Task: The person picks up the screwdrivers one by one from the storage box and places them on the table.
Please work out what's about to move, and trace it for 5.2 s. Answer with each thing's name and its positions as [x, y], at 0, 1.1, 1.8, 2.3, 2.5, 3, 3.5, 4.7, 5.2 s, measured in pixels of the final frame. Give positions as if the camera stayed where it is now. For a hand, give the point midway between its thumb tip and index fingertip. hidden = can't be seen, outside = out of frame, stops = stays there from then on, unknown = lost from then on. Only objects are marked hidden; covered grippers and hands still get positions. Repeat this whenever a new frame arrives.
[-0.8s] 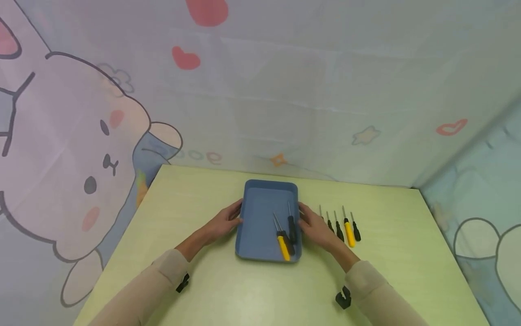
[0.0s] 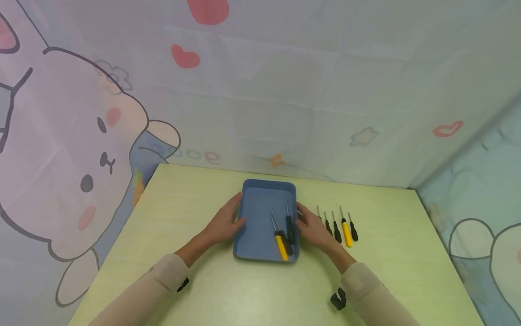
yellow-handled screwdriver: [278, 240] [278, 240] [278, 240] [278, 240] [278, 240] [279, 239] [278, 239] [276, 233] [275, 226]
left hand: [243, 203] [257, 207] [266, 224] [271, 232] [273, 236] [275, 241] [276, 240] [272, 234] [273, 224]

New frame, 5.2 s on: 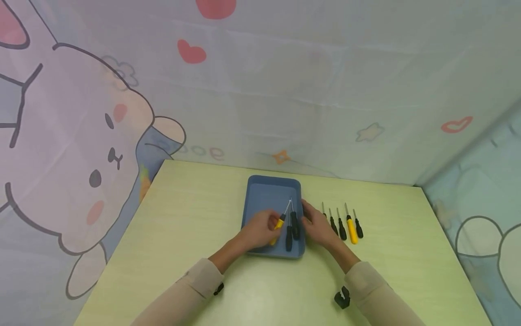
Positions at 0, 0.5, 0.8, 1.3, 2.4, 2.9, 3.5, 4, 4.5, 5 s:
yellow-handled screwdriver: [280, 223] [276, 218] [270, 215] [263, 209] [249, 198] [239, 197] [236, 204] [235, 208] stops
left hand: [278, 221] [274, 214] [269, 211] [263, 206] [249, 195] [240, 194] [236, 202] [235, 206] stops

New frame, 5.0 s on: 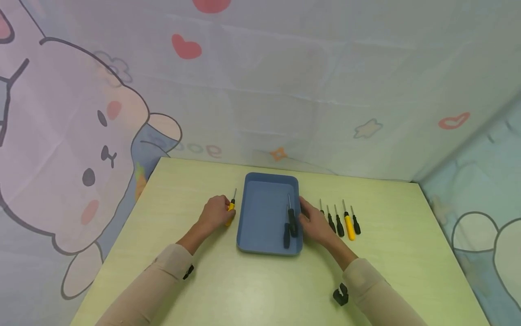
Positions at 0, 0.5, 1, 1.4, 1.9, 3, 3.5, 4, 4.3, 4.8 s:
left hand: [231, 206] [233, 200] [245, 190] [252, 194] [258, 198] [275, 208] [279, 215] [283, 218] [284, 220] [285, 223]

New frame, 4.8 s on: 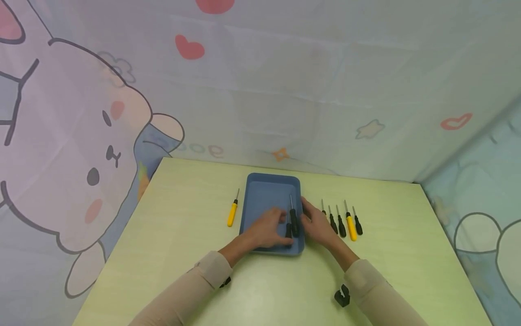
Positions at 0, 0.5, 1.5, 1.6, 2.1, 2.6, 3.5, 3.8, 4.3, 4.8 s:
black-handled screwdriver: [289, 228] [288, 228] [289, 228] [289, 228] [289, 226] [289, 226] [288, 225] [285, 222] [280, 211] [269, 204]
left hand: [287, 223] [288, 226] [287, 230] [287, 229] [286, 228] [287, 228] [285, 226] [283, 222] [279, 212] [270, 204]

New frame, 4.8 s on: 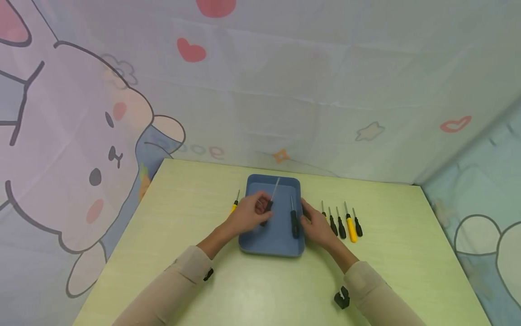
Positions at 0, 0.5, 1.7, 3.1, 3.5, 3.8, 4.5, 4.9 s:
black-handled screwdriver: [269, 205] [264, 201] [249, 195] [233, 189] [228, 192] [226, 195] [225, 201] [227, 205]
left hand: [270, 205] [264, 203] [250, 195] [233, 188] [229, 192] [228, 194] [225, 199] [227, 203]

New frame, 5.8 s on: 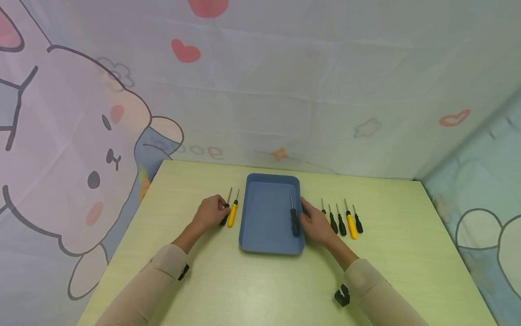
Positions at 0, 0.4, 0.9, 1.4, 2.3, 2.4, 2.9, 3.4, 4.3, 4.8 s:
left hand: [228, 205] [228, 205] [226, 204] [227, 197] [242, 189] [244, 189] [250, 190] [254, 193] [265, 199] [271, 200]

